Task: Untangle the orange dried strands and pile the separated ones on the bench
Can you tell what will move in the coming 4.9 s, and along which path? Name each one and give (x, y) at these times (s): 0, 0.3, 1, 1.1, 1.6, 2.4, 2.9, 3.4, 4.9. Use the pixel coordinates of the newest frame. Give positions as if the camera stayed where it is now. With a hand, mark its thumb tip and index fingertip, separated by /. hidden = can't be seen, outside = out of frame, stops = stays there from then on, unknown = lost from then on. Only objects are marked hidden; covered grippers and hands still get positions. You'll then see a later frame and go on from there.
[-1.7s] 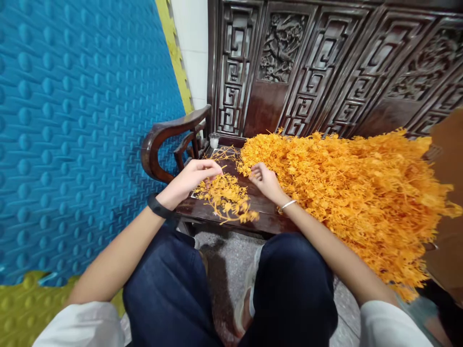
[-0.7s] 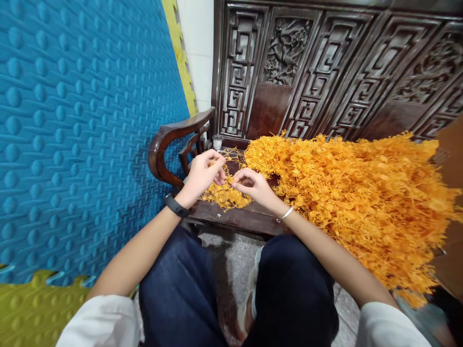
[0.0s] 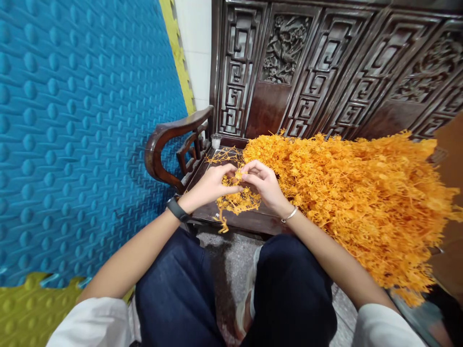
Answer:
orange branching strand: (230, 200) (227, 207) (245, 202) (252, 204) (238, 190) (237, 193) (239, 192) (219, 172) (234, 188)
left hand: (243, 190)/(238, 177) (243, 191)/(232, 188) (242, 179)/(239, 187) (242, 179)/(238, 189) (239, 173)/(235, 177) (241, 174)/(236, 185) (233, 163)/(232, 172) (224, 152)/(228, 155) (230, 161)/(232, 151)
right hand: (242, 176)/(244, 174) (246, 171)/(249, 170) (247, 173)/(248, 172) (248, 173)/(252, 173) (246, 177)/(251, 173) (245, 167)/(250, 170) (267, 161)/(271, 162) (252, 178)/(254, 177) (252, 170)/(254, 158)

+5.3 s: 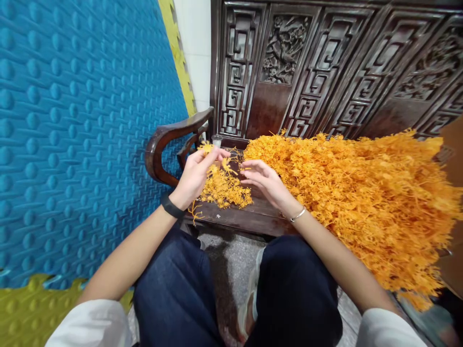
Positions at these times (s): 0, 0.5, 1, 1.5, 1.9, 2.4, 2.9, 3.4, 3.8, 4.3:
orange branching strand: (211, 178) (213, 205) (202, 194) (210, 177) (226, 170) (216, 177) (217, 192) (219, 213) (202, 211) (198, 209)
left hand: (218, 147)/(224, 162) (243, 198)/(240, 203) (238, 184)/(234, 194) (239, 178)/(235, 190) (246, 173)/(239, 185) (230, 158)/(232, 174) (232, 179)/(238, 168) (236, 186)/(242, 173) (241, 178)/(238, 180) (241, 182)/(242, 187)
right hand: (244, 175)/(244, 167) (235, 192)/(239, 186) (240, 179)/(248, 178) (241, 171)/(249, 170) (244, 163)/(251, 163) (250, 180)/(259, 178) (242, 180)/(245, 177) (236, 181)/(242, 181) (242, 176)/(248, 178) (242, 178)/(248, 178)

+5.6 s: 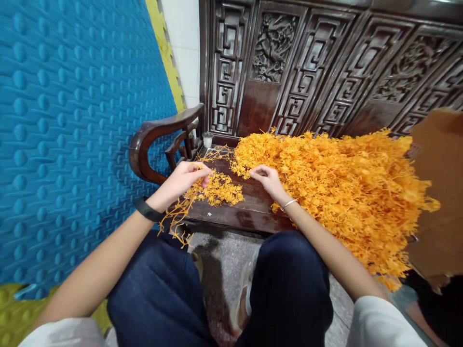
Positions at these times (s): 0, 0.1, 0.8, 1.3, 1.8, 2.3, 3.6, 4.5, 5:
orange branching strand: (182, 207) (183, 207) (189, 200) (206, 211) (198, 207) (200, 210) (219, 192) (215, 199) (214, 199)
left hand: (214, 172)/(213, 178) (214, 173)/(212, 179) (211, 152)/(208, 162) (224, 149)/(227, 168) (222, 149)/(226, 170) (235, 168)/(226, 178) (231, 165)/(226, 177) (233, 166)/(227, 172) (236, 169)/(228, 174)
right hand: (249, 173)/(252, 174) (247, 176)/(251, 176) (237, 172)/(238, 170) (215, 180)/(220, 176) (217, 181)/(218, 177) (225, 177)/(230, 177) (233, 171)/(233, 167) (234, 172)/(240, 168) (237, 172)/(242, 169)

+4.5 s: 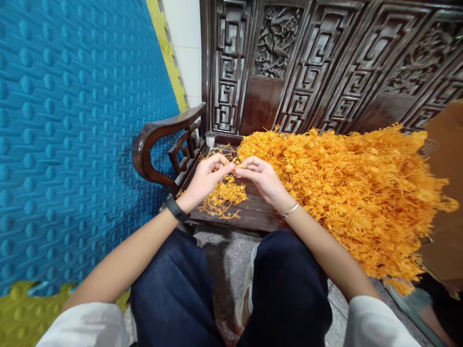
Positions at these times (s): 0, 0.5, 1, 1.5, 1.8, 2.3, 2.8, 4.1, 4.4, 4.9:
orange branching strand: (217, 200) (216, 199) (214, 186) (218, 189) (259, 193) (215, 169) (210, 171) (239, 183) (237, 197) (231, 185)
left hand: (236, 166)/(229, 172) (239, 169)/(230, 174) (238, 174)/(234, 179) (236, 169)/(234, 174) (256, 199)/(255, 199) (222, 155)/(216, 158) (209, 155)/(209, 152) (240, 171)/(234, 158) (234, 166)/(232, 163) (233, 170)/(233, 161)
right hand: (237, 171)/(243, 168) (239, 172)/(244, 169) (240, 167)/(242, 167) (241, 165)/(243, 163) (269, 155)/(275, 156) (257, 165)/(256, 162) (242, 179)/(241, 167) (247, 160)/(247, 155) (245, 159)/(242, 157) (240, 165)/(243, 159)

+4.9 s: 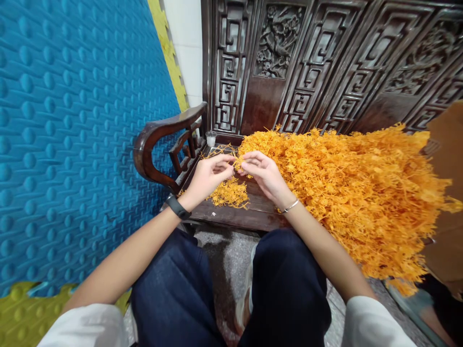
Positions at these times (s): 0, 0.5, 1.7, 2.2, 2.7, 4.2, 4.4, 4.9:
orange branching strand: (233, 185) (231, 192) (216, 185) (210, 180) (216, 166) (230, 192) (227, 175) (226, 185)
left hand: (235, 170)/(235, 161) (240, 171)/(233, 182) (218, 156)/(215, 169) (215, 161)/(217, 166) (227, 162)/(224, 166) (238, 171)/(233, 177) (234, 171)/(229, 175) (237, 171)/(231, 184)
right hand: (242, 165)/(244, 159) (238, 171)/(237, 160) (251, 166)/(256, 162) (247, 177)/(247, 174) (243, 167)/(243, 165) (234, 171)/(236, 163) (231, 173)/(232, 165) (239, 174)/(245, 159)

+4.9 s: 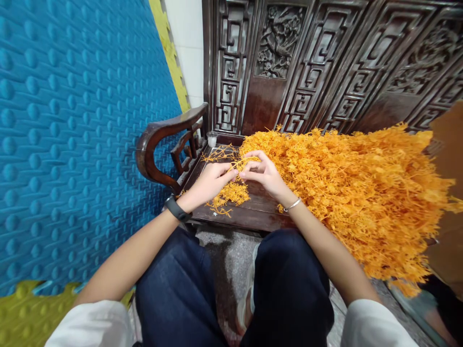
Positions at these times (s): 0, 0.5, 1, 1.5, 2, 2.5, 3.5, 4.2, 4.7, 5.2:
orange branching strand: (228, 185) (230, 172) (235, 143) (204, 141) (220, 155) (222, 156) (285, 141) (274, 174) (263, 163) (232, 176)
left hand: (238, 171)/(232, 184) (243, 174)/(235, 177) (224, 161)/(216, 180) (212, 148)/(211, 159) (224, 159)/(225, 174) (221, 157)/(226, 168) (210, 148)/(204, 130) (244, 187)/(242, 175) (237, 177)/(240, 169) (229, 169)/(234, 167)
right hand: (241, 174)/(246, 159) (246, 169)/(253, 154) (267, 159)/(271, 156) (245, 174)/(247, 172) (242, 179)/(241, 177) (247, 173)/(246, 172) (268, 151)/(268, 150) (266, 158)/(269, 155) (268, 153)/(270, 151) (272, 152)/(273, 145)

